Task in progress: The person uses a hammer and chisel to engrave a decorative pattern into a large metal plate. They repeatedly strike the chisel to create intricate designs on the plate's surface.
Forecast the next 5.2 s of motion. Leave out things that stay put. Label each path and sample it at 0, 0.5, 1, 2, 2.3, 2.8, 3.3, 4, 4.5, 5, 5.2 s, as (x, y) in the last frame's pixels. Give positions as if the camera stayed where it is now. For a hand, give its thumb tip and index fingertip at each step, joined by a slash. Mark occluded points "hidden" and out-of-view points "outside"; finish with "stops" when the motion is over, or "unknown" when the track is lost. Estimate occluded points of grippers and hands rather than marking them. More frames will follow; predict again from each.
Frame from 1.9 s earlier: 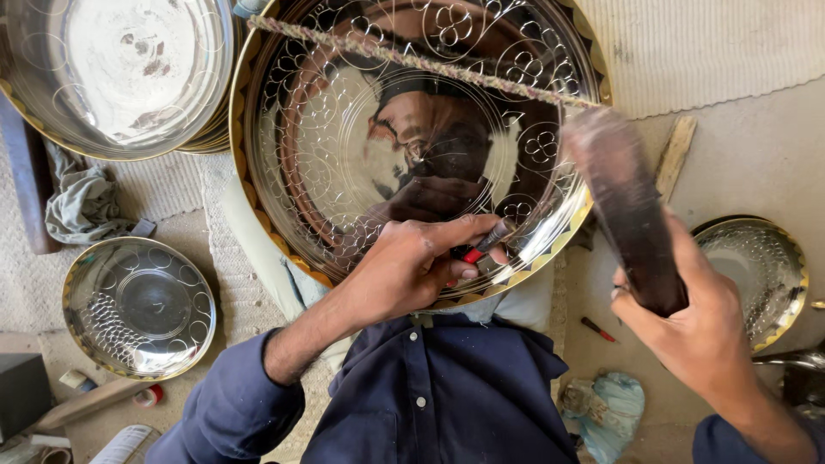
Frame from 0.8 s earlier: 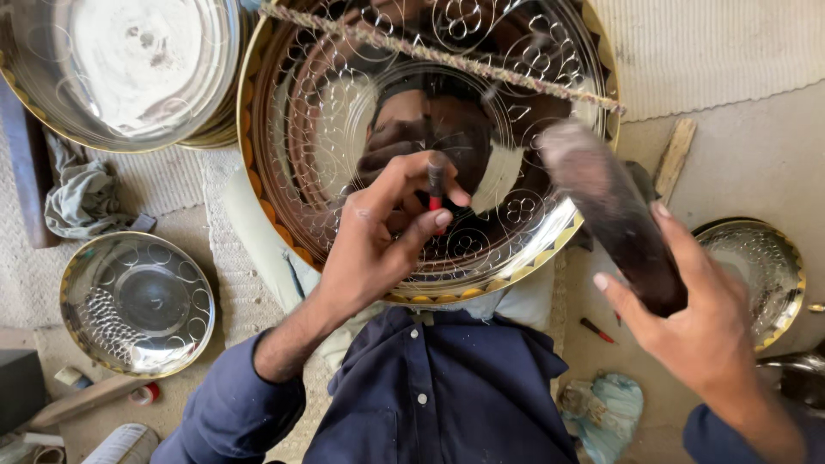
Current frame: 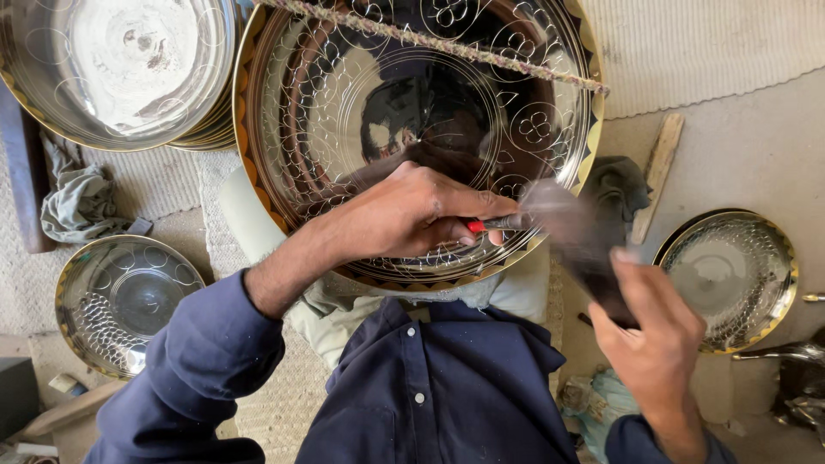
dark wooden mallet: (586, 250) (632, 227) (578, 234) (736, 164) (803, 210) (613, 104) (603, 146) (701, 234) (603, 273) (639, 234) (751, 241)
small metal chisel with red band: (492, 224) (488, 213) (486, 222) (481, 163) (477, 161) (463, 170) (475, 169) (534, 213) (532, 249) (516, 181) (522, 188)
left hand: (473, 243)/(519, 210) (473, 233)/(510, 191) (468, 235)/(508, 199) (483, 185)/(479, 127) (478, 188)/(470, 126) (468, 184)/(457, 146) (473, 186)/(476, 130) (497, 214)/(569, 188) (509, 256)/(584, 252) (505, 199)/(540, 149) (506, 212)/(549, 155)
right hand: (593, 305)/(619, 261) (614, 275)/(660, 226) (620, 279)/(616, 241) (621, 248)/(679, 218) (711, 230)/(742, 222) (678, 188)/(665, 119) (702, 190)/(649, 103) (626, 277)/(701, 227) (595, 293)/(639, 288) (621, 272)/(681, 245) (660, 258)/(788, 225)

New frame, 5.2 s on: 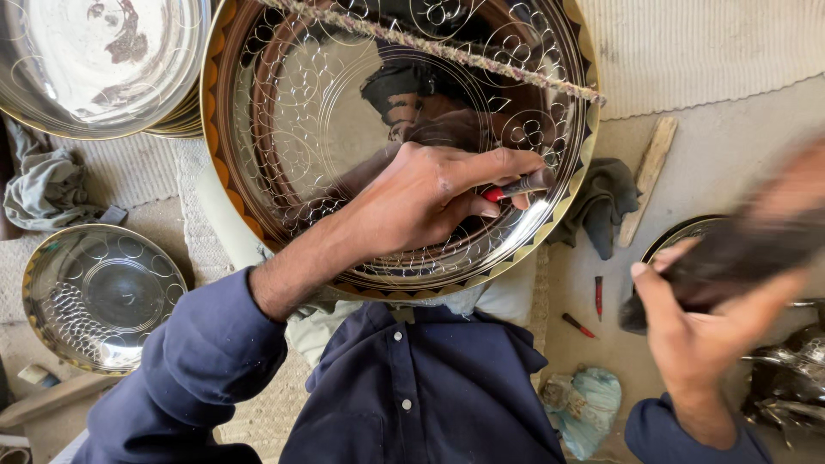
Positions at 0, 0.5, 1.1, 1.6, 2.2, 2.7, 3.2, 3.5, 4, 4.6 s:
dark wooden mallet: (737, 245) (634, 161) (554, 128) (633, 158) (598, 243) (620, 295) (707, 209) (647, 185) (547, 123) (477, 118)
small metal chisel with red band: (513, 188) (491, 174) (422, 176) (485, 182) (507, 220) (511, 257) (497, 187) (490, 189) (425, 175) (390, 190)
left hand: (496, 213)/(541, 155) (472, 191)/(501, 138) (440, 191)/(412, 150) (460, 201)/(488, 149) (483, 230)/(544, 202) (471, 257)/(552, 256) (475, 207)/(515, 156) (468, 211)/(502, 161) (431, 194)/(417, 152) (416, 197)/(383, 176)
right hand: (648, 261)/(774, 229) (645, 238)/(681, 157) (686, 181)/(595, 102) (680, 229)/(707, 135) (611, 289)/(675, 236) (582, 299)/(637, 292) (636, 263)/(744, 226) (645, 235)/(688, 172) (632, 177)/(591, 79) (655, 144)/(525, 87)

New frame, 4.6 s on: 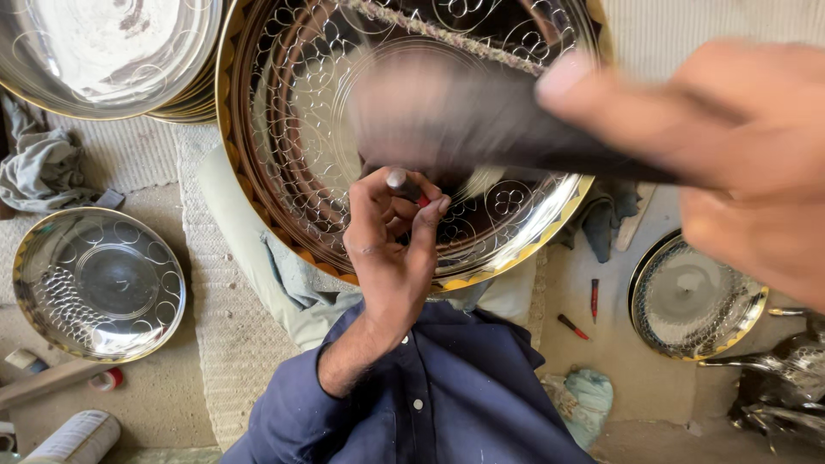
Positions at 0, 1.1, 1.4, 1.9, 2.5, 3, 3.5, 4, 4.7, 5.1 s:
dark wooden mallet: (509, 122) (609, 186) (657, 214) (630, 302) (629, 265) (594, 193) (564, 118) (507, 161) (565, 165) (616, 123)
small metal chisel with red band: (410, 191) (502, 194) (520, 212) (531, 254) (503, 186) (485, 197) (437, 186) (419, 209) (452, 192) (446, 193)
left hand: (436, 199)/(404, 177) (486, 214)/(518, 163) (497, 229)/(544, 189) (501, 261)/(567, 249) (483, 210)/(523, 168) (463, 209)/(500, 158) (441, 208)/(436, 157) (434, 209)/(399, 190) (459, 210)/(457, 167) (451, 218)/(448, 169)
right hand: (692, 158)/(566, 94) (657, 245)/(656, 157) (631, 278)/(691, 209) (596, 300)/(662, 288) (596, 291)/(661, 267) (646, 246)/(659, 175) (655, 210)/(588, 107) (659, 195)/(546, 107) (662, 228)/(594, 133) (666, 197)/(682, 107)

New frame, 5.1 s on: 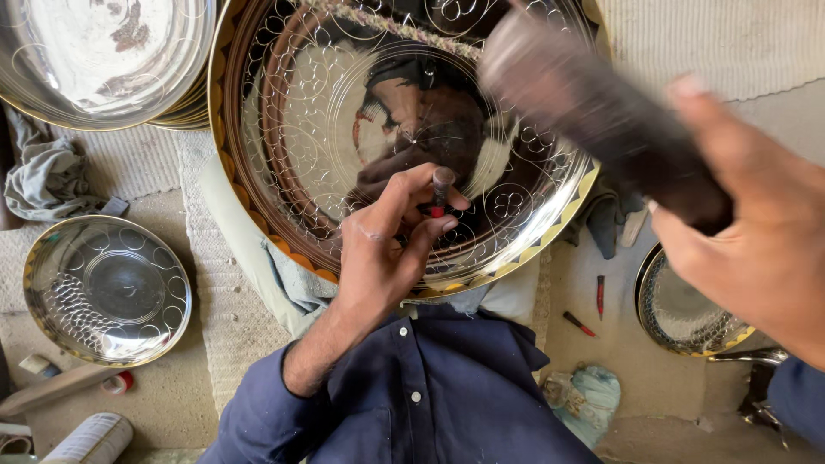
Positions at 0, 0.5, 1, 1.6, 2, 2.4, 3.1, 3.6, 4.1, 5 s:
dark wooden mallet: (606, 122) (528, 171) (566, 107) (652, 214) (623, 311) (625, 290) (586, 297) (610, 251) (682, 90) (630, 185)
small metal chisel with red band: (440, 196) (423, 214) (426, 207) (500, 232) (521, 256) (516, 255) (518, 273) (425, 209) (411, 213) (491, 213)
left hand: (446, 220)/(441, 172) (433, 217)/(420, 181) (443, 222)/(424, 185) (477, 243)/(528, 215) (495, 264)/(555, 264) (492, 265)/(551, 245) (485, 277)/(550, 266) (448, 226)/(424, 184) (442, 225)/(403, 199) (477, 239)/(508, 187)
right hand: (658, 195)/(670, 106) (626, 207)/(567, 119) (655, 179)/(636, 103) (619, 285)/(657, 215) (567, 320)/(637, 302) (549, 315)/(600, 295) (594, 329)/(635, 313) (597, 293)/(655, 249) (631, 200)/(638, 138) (658, 266)/(656, 164)

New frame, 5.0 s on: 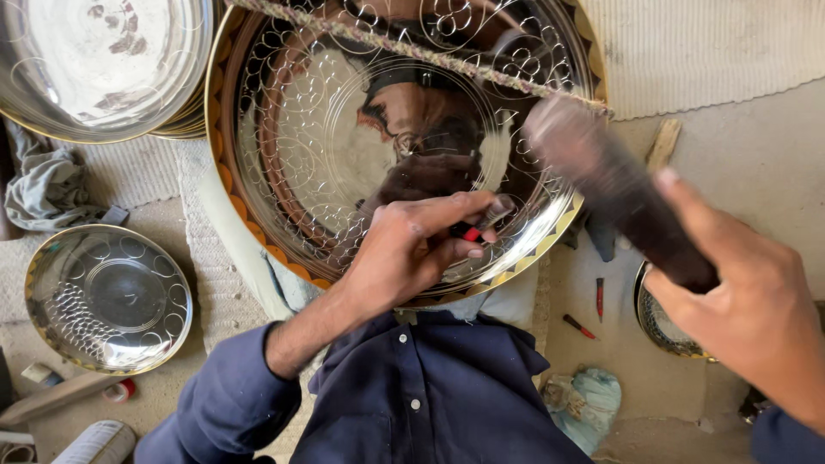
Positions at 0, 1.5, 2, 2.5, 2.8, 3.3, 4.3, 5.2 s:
dark wooden mallet: (621, 193) (658, 172) (589, 292) (603, 310) (676, 373) (631, 302) (495, 175) (564, 274)
small metal chisel with red band: (483, 223) (373, 228) (403, 209) (473, 270) (474, 279) (472, 270) (386, 219) (473, 260)
left hand: (470, 249)/(499, 197) (365, 216)/(373, 194) (403, 229)/(419, 183) (444, 276)/(505, 261) (446, 292)/(506, 276) (442, 278)/(498, 259) (406, 237)/(375, 196) (443, 275)/(500, 249)
right hand: (650, 272)/(645, 173) (560, 231)/(648, 188) (512, 288)/(561, 256) (535, 350)/(585, 327) (563, 357)/(653, 347) (551, 342)/(606, 301) (587, 241)/(525, 145) (575, 329)/(620, 271)

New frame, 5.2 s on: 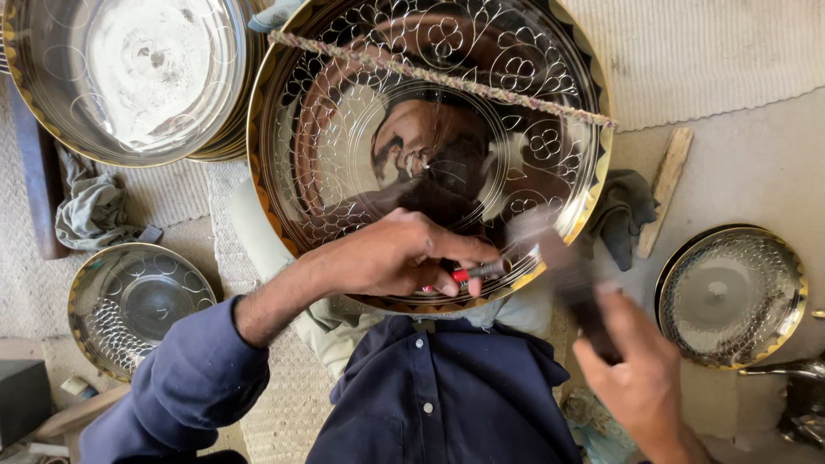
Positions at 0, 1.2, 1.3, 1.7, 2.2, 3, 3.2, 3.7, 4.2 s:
dark wooden mallet: (570, 284) (586, 267) (612, 243) (542, 204) (533, 111) (556, 175) (589, 206) (592, 289) (578, 316)
small metal chisel with red band: (476, 272) (472, 258) (460, 242) (436, 230) (392, 239) (433, 231) (458, 235) (492, 260) (498, 285)
left hand: (447, 287)/(502, 260) (439, 269)/(489, 234) (440, 256)/(477, 218) (431, 257)/(437, 207) (420, 251)/(381, 222) (437, 255)/(439, 209) (446, 259)/(472, 214) (477, 278)/(521, 248) (465, 287)/(527, 284)
right hand: (584, 338)/(625, 280) (586, 326)/(620, 261) (594, 310)/(650, 235) (601, 263)/(587, 182) (598, 199)/(600, 92) (615, 252)/(569, 162) (610, 287)/(607, 194) (579, 335)/(626, 284) (583, 345)/(619, 320)

